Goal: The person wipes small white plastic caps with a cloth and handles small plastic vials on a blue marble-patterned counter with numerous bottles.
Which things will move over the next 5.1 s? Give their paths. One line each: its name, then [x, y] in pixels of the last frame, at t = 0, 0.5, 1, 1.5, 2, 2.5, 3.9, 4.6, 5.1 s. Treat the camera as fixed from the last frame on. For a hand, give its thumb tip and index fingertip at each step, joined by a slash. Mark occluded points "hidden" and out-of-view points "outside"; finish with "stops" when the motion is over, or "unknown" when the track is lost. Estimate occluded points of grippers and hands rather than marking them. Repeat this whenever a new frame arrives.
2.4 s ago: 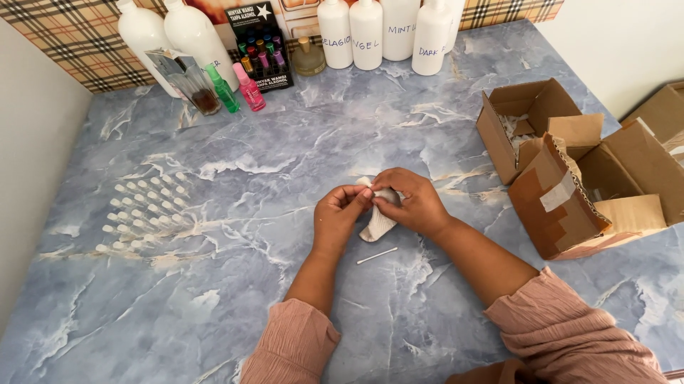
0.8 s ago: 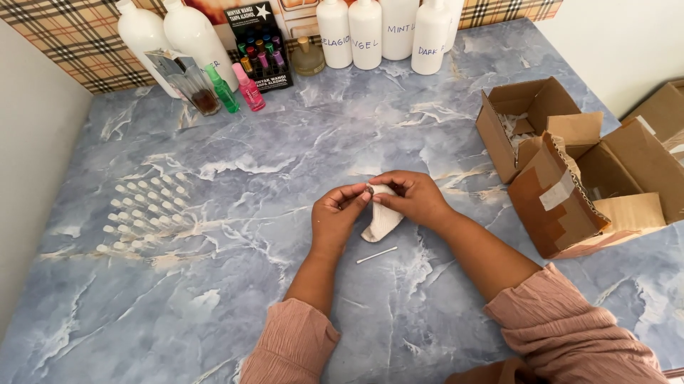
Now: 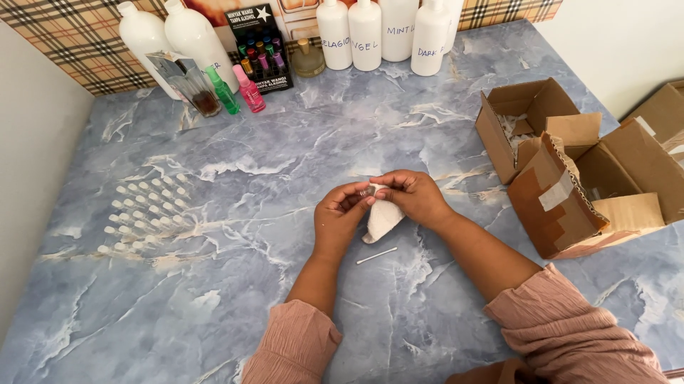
white cloth: [383, 215] [382, 216] [397, 234] stops
small clear vial: [367, 191] [355, 186] [351, 184] [351, 188] [357, 199] [358, 199] [351, 191] stops
white cotton swab: [376, 255] [376, 255] [376, 255] [375, 222] [373, 192] stops
left hand: [376, 198]/[367, 184] [363, 190]/[357, 175] [354, 187]/[348, 170] [360, 190]/[355, 177] [377, 201]/[369, 186] [376, 199]/[370, 183] [363, 194]/[353, 179] stops
right hand: [375, 194]/[372, 179] [378, 202]/[376, 189] [381, 244]/[380, 242] [380, 243]/[379, 241] [393, 189]/[394, 187] [383, 189]/[382, 180] [385, 183]/[382, 182] stops

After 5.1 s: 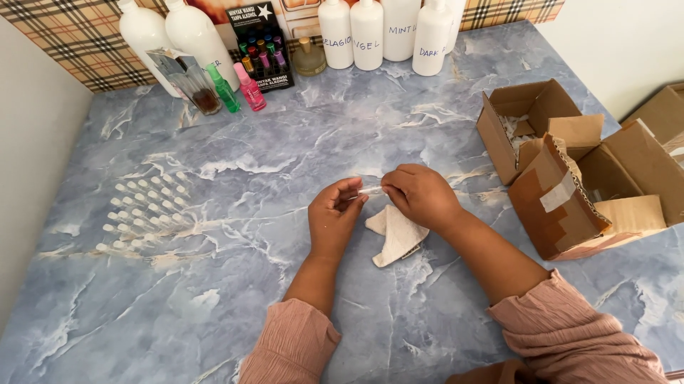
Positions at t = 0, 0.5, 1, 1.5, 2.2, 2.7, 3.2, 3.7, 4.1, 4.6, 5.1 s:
small clear vial: [354, 194] [354, 193] [354, 194] [354, 195] [348, 194] [354, 196] [348, 185] [352, 184] [366, 187] stops
white cotton swab: [371, 190] [371, 189] [370, 191] [371, 192] [371, 189] [374, 191] [389, 190] [363, 256] stops
left hand: [366, 196]/[357, 180] [365, 196]/[356, 179] [366, 196]/[357, 181] [367, 199]/[358, 183] [365, 195]/[355, 180] [368, 198]/[363, 181] [353, 189]/[347, 178] [360, 191]/[353, 182] [373, 196]/[367, 181] stops
right hand: [387, 185]/[386, 185] [388, 187]/[383, 188] [385, 186]/[385, 186] [386, 187]/[385, 189] [387, 184]/[387, 184] [388, 185]/[384, 185] [399, 189]/[399, 186] [379, 245]/[375, 240] [377, 196]/[372, 183] [381, 197]/[375, 187] [382, 201]/[376, 189]

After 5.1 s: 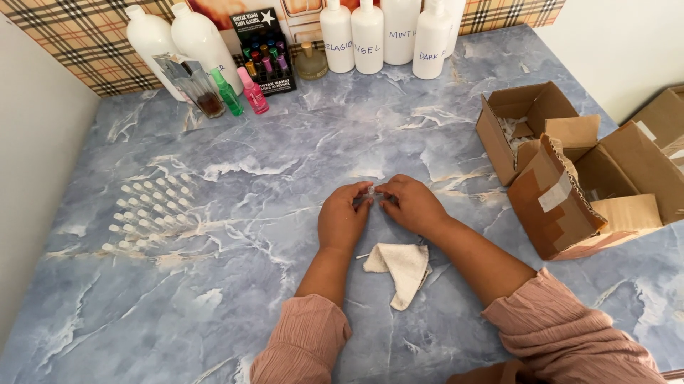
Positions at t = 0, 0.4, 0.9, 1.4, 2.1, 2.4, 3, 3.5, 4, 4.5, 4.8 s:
small clear vial: [371, 192] [371, 195] [418, 141] hidden hidden hidden hidden hidden hidden hidden hidden
left hand: [371, 201]/[369, 184] [372, 204]/[368, 181] [418, 159]/[418, 140] [535, 99]/[539, 108] [512, 144]/[506, 141] [505, 145]/[504, 142] [510, 126]/[518, 117] [469, 125]/[477, 115] [375, 219]/[375, 201] [358, 217]/[359, 204] [361, 219]/[359, 206]
right hand: [383, 202]/[378, 190] [385, 203]/[380, 191] [428, 150]/[426, 131] [549, 103]/[562, 108] [523, 145]/[526, 144] [522, 149]/[526, 144] [525, 113]/[519, 95] [459, 118]/[460, 80] [376, 216]/[370, 191] [387, 241]/[385, 226] [393, 254]/[393, 247]

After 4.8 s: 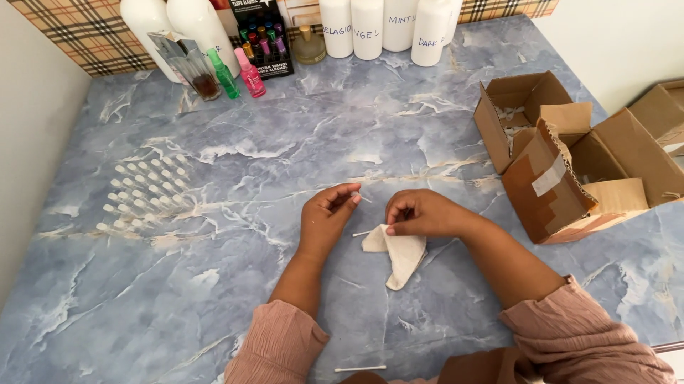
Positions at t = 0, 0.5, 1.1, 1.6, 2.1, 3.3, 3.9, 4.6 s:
white cloth: [399, 251] [398, 210] [388, 230] [391, 233] [394, 234] [395, 234] [400, 258] [392, 279]
white cotton swab: [362, 233] [362, 233] [362, 233] [362, 233] [362, 233] [362, 233] [362, 233] [373, 203]
small white plastic cap: [359, 195] [368, 199] [374, 205] [377, 208] [378, 207] [375, 206] [344, 191] [353, 195]
left hand: [358, 198]/[357, 186] [371, 206]/[367, 193] [381, 213]/[374, 202] [381, 215]/[377, 202] [382, 212]/[378, 204] [380, 211]/[375, 201] [344, 191]/[339, 177] [357, 199]/[353, 180]
right hand: [389, 234]/[390, 227] [403, 189]/[404, 187] [386, 210]/[384, 199] [387, 214]/[385, 205] [388, 215]/[386, 206] [387, 211]/[387, 203] [388, 242]/[383, 235] [382, 204]/[386, 201]

